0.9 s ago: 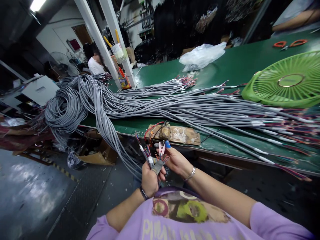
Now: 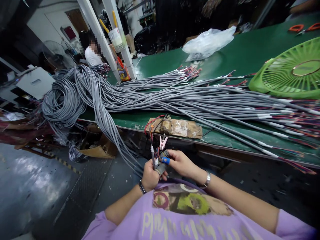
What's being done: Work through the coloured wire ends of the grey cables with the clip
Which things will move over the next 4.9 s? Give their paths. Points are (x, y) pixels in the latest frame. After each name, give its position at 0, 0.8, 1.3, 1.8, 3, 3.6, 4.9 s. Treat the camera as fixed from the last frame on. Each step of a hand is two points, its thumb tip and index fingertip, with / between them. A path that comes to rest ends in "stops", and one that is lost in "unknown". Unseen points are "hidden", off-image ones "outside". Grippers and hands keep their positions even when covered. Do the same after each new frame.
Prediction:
bunch of grey cables with coloured wire ends: (154, 162) (152, 154) (152, 153) (151, 154) (150, 156) (156, 162) (153, 154)
left hand: (166, 162)/(163, 165) (163, 156)/(162, 161) (163, 155)/(163, 160) (163, 156)/(162, 162) (162, 155)/(161, 161) (169, 165)/(166, 170) (163, 154)/(163, 157)
right hand: (161, 159)/(164, 163) (167, 138)/(162, 145) (165, 136)/(159, 141) (167, 135)/(160, 142) (167, 138)/(162, 146) (164, 161)/(166, 163) (165, 137)/(161, 142)

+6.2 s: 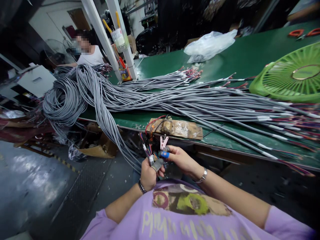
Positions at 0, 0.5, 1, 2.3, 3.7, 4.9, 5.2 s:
left hand: (162, 158)/(160, 164) (162, 154)/(163, 159) (164, 154)/(164, 158) (164, 153)/(164, 158) (164, 159)/(165, 166) (161, 158)/(164, 161) (160, 154)/(164, 160)
right hand: (161, 154)/(162, 155) (167, 138)/(162, 144) (167, 135)/(162, 142) unknown

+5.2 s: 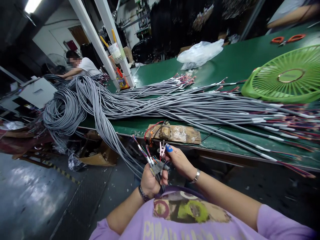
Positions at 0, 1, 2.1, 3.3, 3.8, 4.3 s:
bunch of grey cables with coloured wire ends: (150, 162) (151, 165) (150, 167) (148, 166) (152, 169) (148, 168)
left hand: (159, 161)/(164, 167) (162, 163)/(165, 168) (161, 164)/(163, 168) (159, 163)/(160, 167) (163, 166)/(164, 174) (158, 165)/(161, 170)
right hand: (165, 145)/(162, 155) (165, 146)/(162, 150) (165, 145)/(161, 149) (166, 143)/(161, 149) (161, 164)/(163, 167) (165, 163)/(165, 167)

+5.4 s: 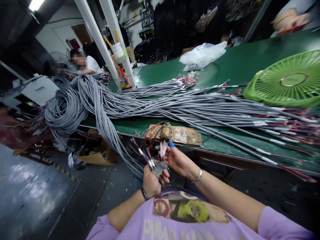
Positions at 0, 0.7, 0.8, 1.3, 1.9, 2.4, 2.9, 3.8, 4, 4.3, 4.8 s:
bunch of grey cables with coloured wire ends: (151, 164) (150, 163) (150, 163) (148, 166) (150, 163) (149, 165) (152, 168) (152, 163) (151, 166) (148, 167) (159, 176)
left hand: (162, 163)/(164, 167) (161, 161)/(162, 163) (161, 161)/(163, 163) (159, 164)/(161, 167) (160, 160)/(160, 164) (160, 162)/(161, 167) (163, 166)/(164, 173) (162, 162)/(163, 165) (161, 164)/(163, 167) (158, 165)/(163, 164) (174, 180)/(171, 182)

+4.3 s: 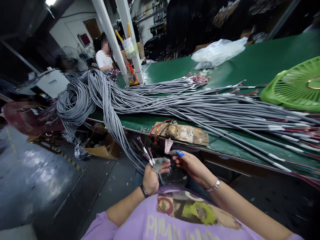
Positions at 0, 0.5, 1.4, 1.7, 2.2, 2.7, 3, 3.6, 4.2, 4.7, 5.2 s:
bunch of grey cables with coloured wire ends: (151, 162) (162, 172) (156, 165) (158, 166) (148, 160) (153, 163) (153, 162) (152, 162) (150, 162) (156, 158) (157, 156)
left hand: (162, 161)/(166, 161) (177, 176)/(173, 179) (167, 165)/(165, 171) (171, 170)/(167, 172) (159, 160)/(157, 162) (164, 163)/(161, 168) (163, 161)/(161, 166) (162, 162)/(160, 165) (160, 161)/(159, 165) (166, 159)/(163, 163) (165, 157)/(164, 161)
right hand: (175, 152)/(174, 156) (166, 170)/(168, 170) (163, 163)/(168, 165) (162, 166)/(167, 166) (163, 164)/(165, 166) (161, 160)/(163, 161) (165, 159)/(167, 162) (165, 159)/(169, 163) (172, 158)/(172, 159) (170, 143)/(168, 151) (170, 141)/(164, 144)

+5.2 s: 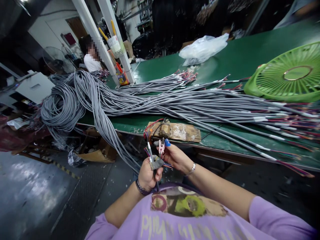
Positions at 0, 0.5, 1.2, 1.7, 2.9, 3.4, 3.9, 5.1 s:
bunch of grey cables with coloured wire ends: (152, 158) (151, 163) (148, 165) (150, 160) stops
left hand: (160, 158)/(159, 162) (163, 163)/(160, 169) (159, 163)/(158, 171) (160, 159)/(159, 163) stops
right hand: (164, 140)/(158, 145) (168, 153)/(163, 158) (162, 160)/(163, 163) (165, 140)/(159, 147) (165, 142)/(161, 146) (164, 141)/(161, 144) stops

